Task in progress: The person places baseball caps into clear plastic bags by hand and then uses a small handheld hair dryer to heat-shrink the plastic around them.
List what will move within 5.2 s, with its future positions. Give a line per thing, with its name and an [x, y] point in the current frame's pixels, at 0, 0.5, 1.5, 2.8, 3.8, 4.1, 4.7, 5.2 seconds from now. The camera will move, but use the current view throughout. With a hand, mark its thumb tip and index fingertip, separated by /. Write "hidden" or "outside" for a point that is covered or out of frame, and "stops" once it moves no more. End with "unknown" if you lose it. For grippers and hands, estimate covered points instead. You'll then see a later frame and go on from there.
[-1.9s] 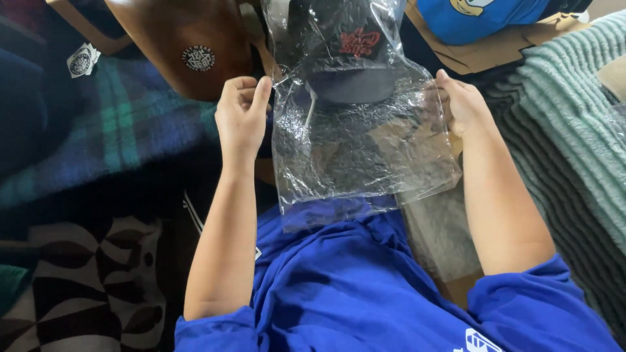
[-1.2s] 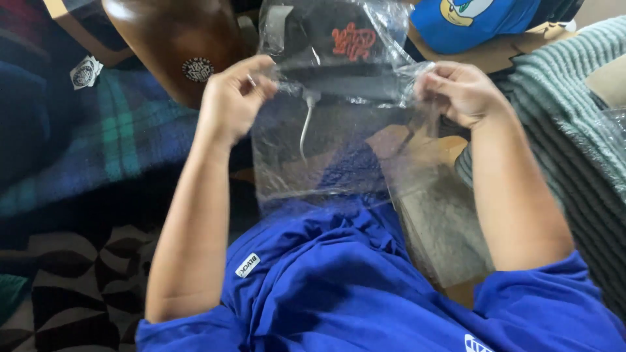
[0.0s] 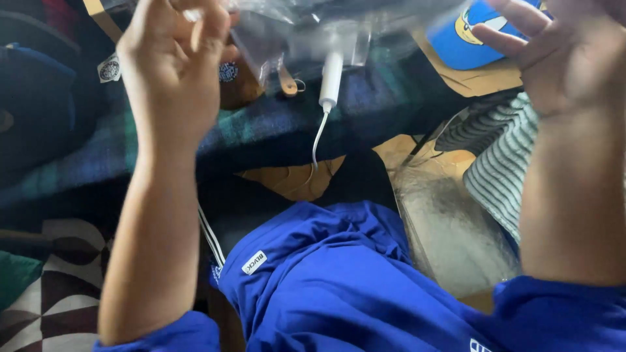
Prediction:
black cap with red logo in clear plastic bag: [328, 22] [335, 90] [183, 195] outside outside hidden hidden hidden
left hand: [223, 15]/outside [283, 147]/[266, 141] [107, 276]/[95, 254] unknown
right hand: [563, 0]/outside [426, 121]/[408, 130] [284, 153]/[264, 150] outside [78, 344]/[63, 343] [134, 280]/[119, 268] [198, 234]/[191, 236] [480, 224]/[479, 212]

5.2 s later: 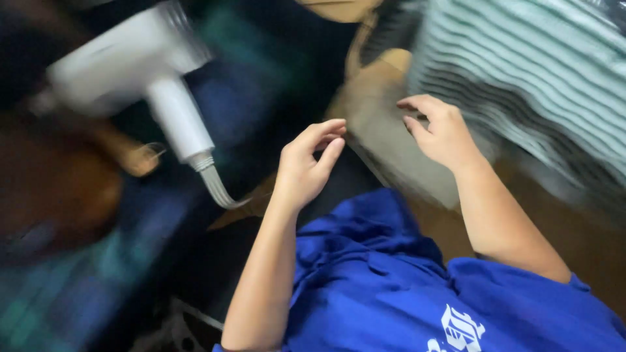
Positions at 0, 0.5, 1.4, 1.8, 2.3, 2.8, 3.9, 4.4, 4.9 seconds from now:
empty clear plastic bag: hidden hidden hidden hidden [450, 125] [540, 89] [587, 124] [568, 128] [541, 134]
left hand: [339, 141]/[342, 122] [409, 144]/[407, 125] [372, 111]/[368, 112] [407, 100]/[401, 101] [455, 138]/[445, 111] [395, 172]/[411, 145] [408, 128]/[369, 104] [392, 136]/[397, 129] [416, 142]/[405, 128]
right hand: [408, 120]/[400, 107] [431, 157]/[440, 133] [429, 146]/[431, 140] [432, 150]/[439, 134] [449, 132]/[462, 112] [614, 114]/[624, 102] outside unknown

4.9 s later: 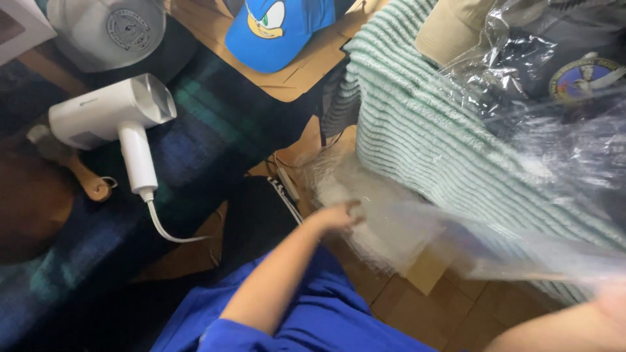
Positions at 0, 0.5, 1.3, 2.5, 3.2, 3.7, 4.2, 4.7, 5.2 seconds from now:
empty clear plastic bag: [411, 228] [343, 252] [91, 333] outside outside outside outside outside outside
left hand: [362, 217]/[357, 206] [242, 244]/[227, 198] outside outside outside outside outside outside outside

